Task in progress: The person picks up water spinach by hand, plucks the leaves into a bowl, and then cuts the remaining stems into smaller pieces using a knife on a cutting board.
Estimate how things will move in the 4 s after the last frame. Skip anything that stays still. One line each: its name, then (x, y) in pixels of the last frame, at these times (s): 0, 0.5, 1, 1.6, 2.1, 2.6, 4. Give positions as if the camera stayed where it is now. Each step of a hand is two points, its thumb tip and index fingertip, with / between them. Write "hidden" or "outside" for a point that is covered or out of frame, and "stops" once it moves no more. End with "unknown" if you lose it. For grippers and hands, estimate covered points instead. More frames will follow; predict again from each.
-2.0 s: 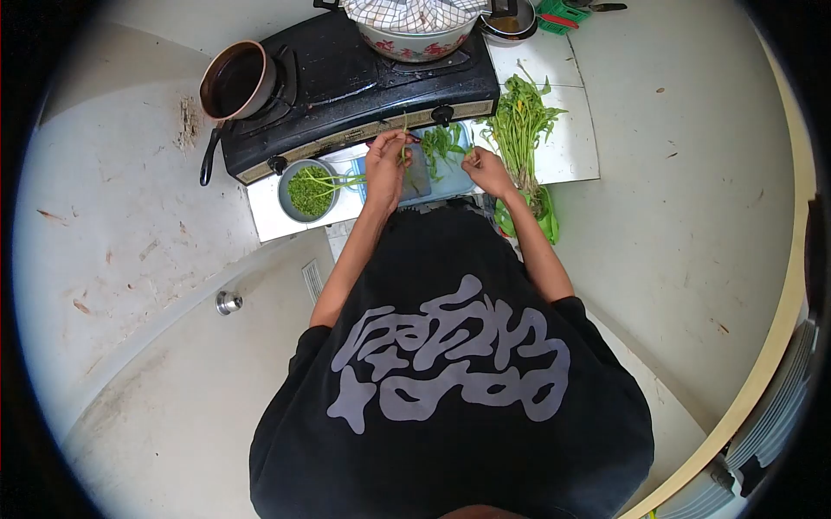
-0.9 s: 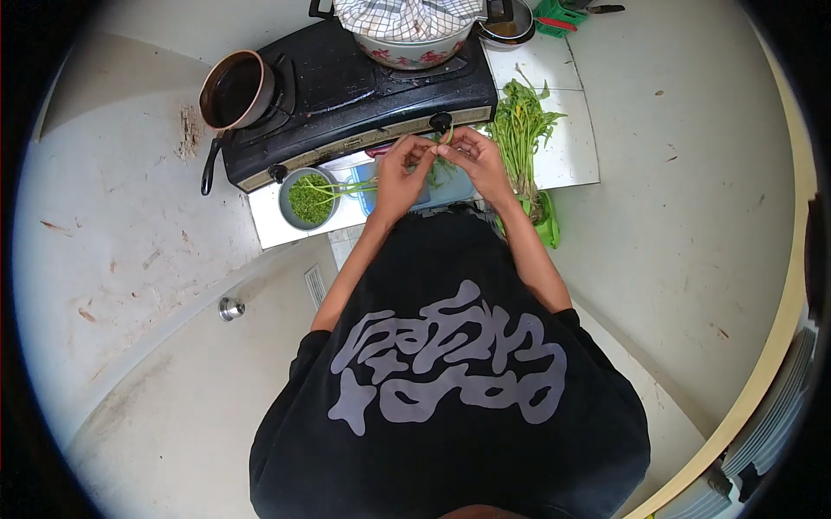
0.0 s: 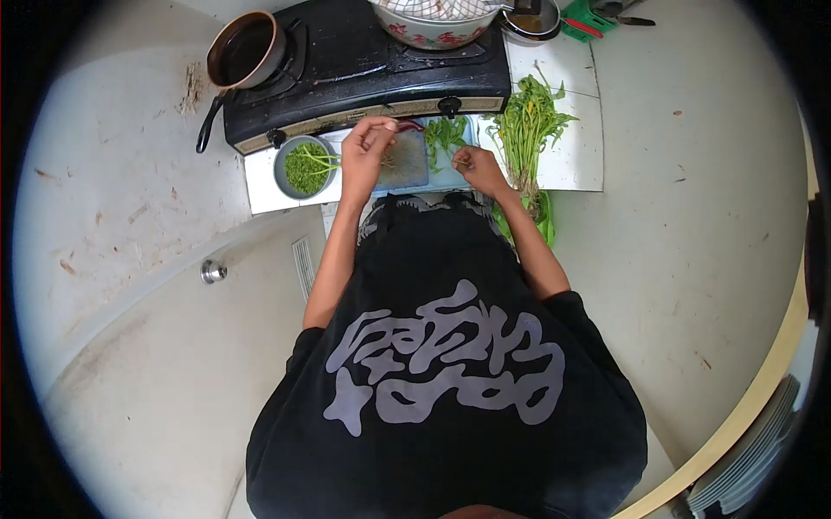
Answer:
long green water spinach stems: (388, 140) (364, 170) (372, 171) (343, 176) (318, 168) (326, 166) (323, 161)
left hand: (395, 130)/(397, 126) (347, 152)/(350, 147) (344, 151)/(347, 146) (306, 165)/(309, 163) (292, 163)/(272, 152) (321, 173)/(323, 168) (320, 176)/(322, 166)
right hand: (454, 166)/(456, 161) (445, 171)/(441, 165) (432, 163)/(431, 159) (400, 173)/(397, 167) (365, 167)/(365, 162) (362, 166)/(364, 161) (362, 164)/(358, 158)

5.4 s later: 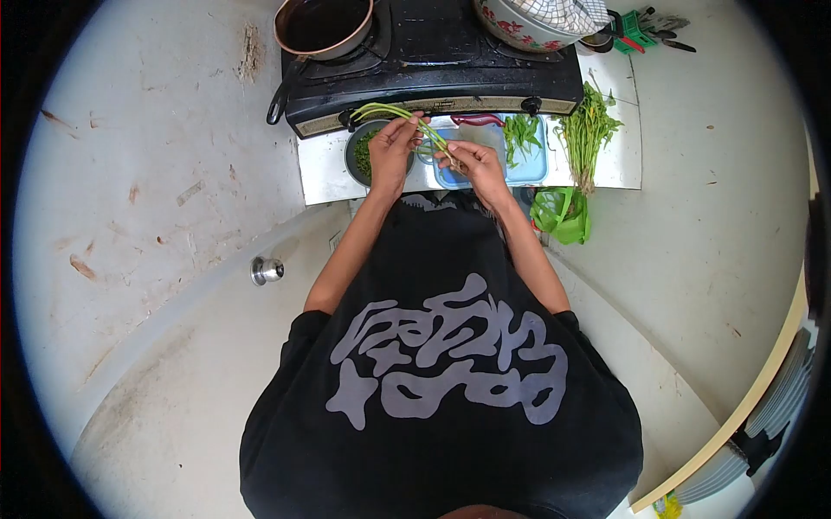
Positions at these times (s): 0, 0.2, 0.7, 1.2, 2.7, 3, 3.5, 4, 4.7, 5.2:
knife with a red handle: (453, 121) (453, 121) (453, 121) (453, 121) (453, 121) (453, 121) (454, 123) (474, 127) (508, 174) (500, 175)
long green water spinach stems: (413, 119) (415, 118) (414, 117) (411, 114) (453, 158) (458, 172) (416, 179) (438, 178) (469, 168) (470, 167)
left hand: (414, 120)/(422, 116) (414, 119)/(422, 117) (415, 117)/(420, 111) (413, 116)/(420, 113) (480, 163)/(477, 158) (482, 172)/(478, 170) (429, 174)/(422, 169) (455, 174)/(451, 171) (486, 164)/(484, 159) (487, 164)/(488, 160)
right hand: (452, 148)/(441, 145) (455, 147)/(440, 145) (451, 148)/(440, 146) (450, 149)/(438, 147) (494, 160)/(488, 155) (494, 169)/(487, 163) (481, 130)/(474, 117) (499, 146)/(497, 132) (519, 200)/(525, 194) (509, 201)/(517, 195)

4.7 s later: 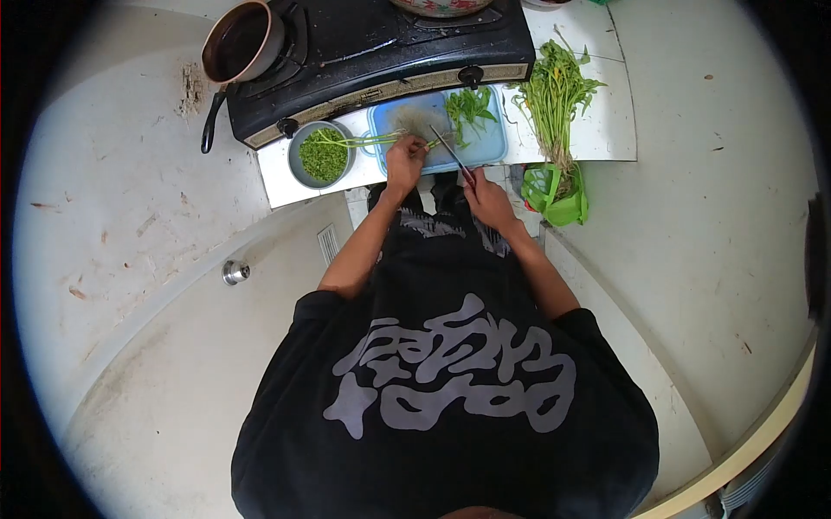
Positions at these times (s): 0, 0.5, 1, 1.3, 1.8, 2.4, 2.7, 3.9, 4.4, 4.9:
knife with a red handle: (454, 157) (447, 158) (439, 156) (437, 154) (438, 157) (439, 156) (437, 150) (453, 145) (473, 132) (462, 126)
long green water spinach stems: (406, 156) (417, 151) (425, 148) (426, 148) (423, 142) (410, 146) (405, 144) (388, 139) (373, 128) (341, 140)
left hand: (425, 149)/(423, 144) (425, 149)/(426, 145) (425, 149)/(426, 143) (425, 148)/(427, 144) (424, 148)/(427, 144) (424, 148)/(426, 145) (423, 148)/(424, 145) (411, 121)/(418, 111) (412, 122)/(426, 108) (393, 126)/(390, 114)
right hand: (466, 184)/(475, 177) (456, 187)/(467, 179) (447, 181)/(461, 177) (442, 179)/(456, 175) (444, 183)/(458, 180) (443, 181)/(456, 178) (442, 176)/(456, 175) (455, 175)/(464, 175) (471, 161)/(479, 167) (463, 154)/(471, 158)

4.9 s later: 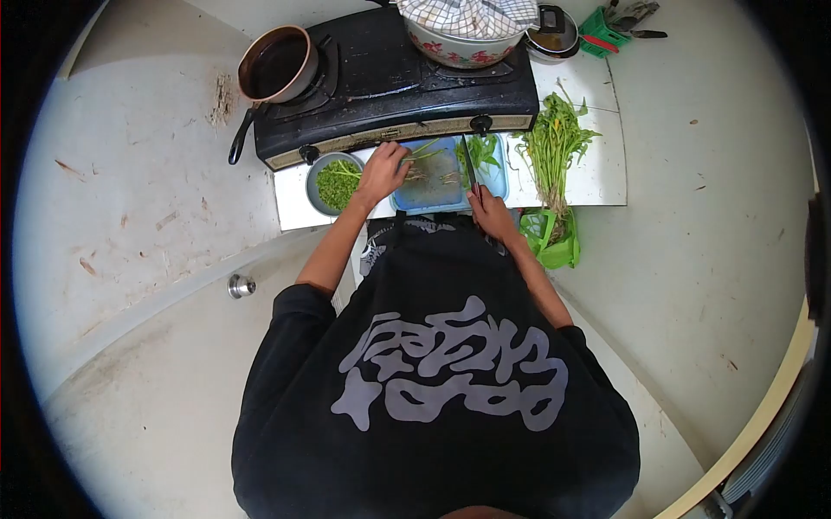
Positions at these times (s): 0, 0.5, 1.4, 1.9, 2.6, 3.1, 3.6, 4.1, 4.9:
knife with a red handle: (470, 170) (462, 167) (484, 137) (471, 137) (464, 145) (447, 153) (445, 158) (437, 160) (467, 184)
long green water spinach stems: (365, 175) (372, 181) (419, 152) (409, 142) (412, 147) (405, 158) (393, 166) (400, 191) (402, 203)
left hand: (409, 165)/(408, 154) (402, 180)/(402, 173) (443, 169)/(434, 152) (427, 162)/(432, 160) (426, 164)/(430, 158) (398, 152)/(406, 142) (372, 148)/(381, 137) (423, 192)/(420, 180) (425, 201)/(425, 197)
right hand: (469, 195)/(476, 200) (462, 191)/(469, 197) (465, 173)/(469, 174) (454, 173)/(456, 176) (452, 185)/(454, 182) (445, 194)/(447, 191) (441, 194)/(444, 192) (443, 195)/(447, 193) (469, 201)/(471, 207)

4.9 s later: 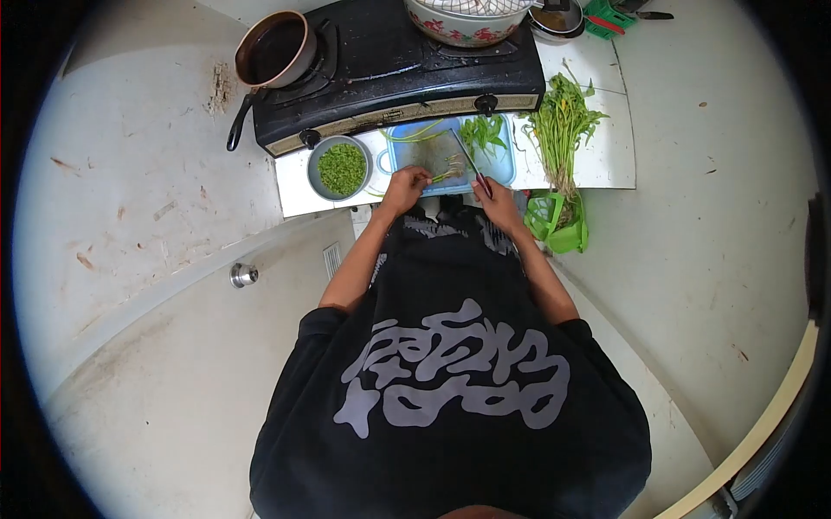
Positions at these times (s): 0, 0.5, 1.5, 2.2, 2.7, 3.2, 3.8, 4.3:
knife with a red handle: (473, 165) (451, 183) (447, 182) stops
right hand: (475, 182)/(478, 188) (457, 203)/(466, 207) (451, 206)/(464, 211) (448, 200)/(461, 206) stops

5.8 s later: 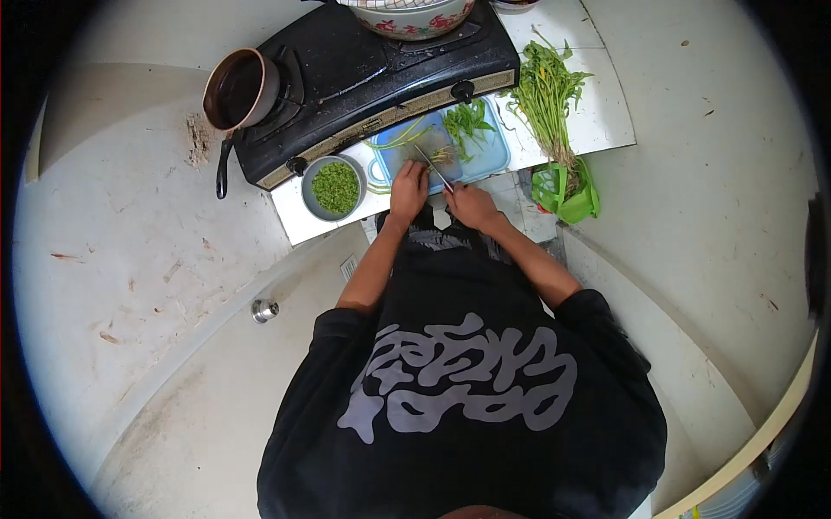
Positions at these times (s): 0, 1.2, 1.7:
knife with a red handle: (438, 173) (481, 165) (486, 166)
long green water spinach stems: (396, 184) (399, 151) (401, 149)
left hand: (425, 173)/(425, 167) (433, 148)/(431, 135) (439, 165)/(440, 150)
right hand: (445, 192)/(459, 193) (484, 183)/(494, 187) (491, 186)/(498, 188)

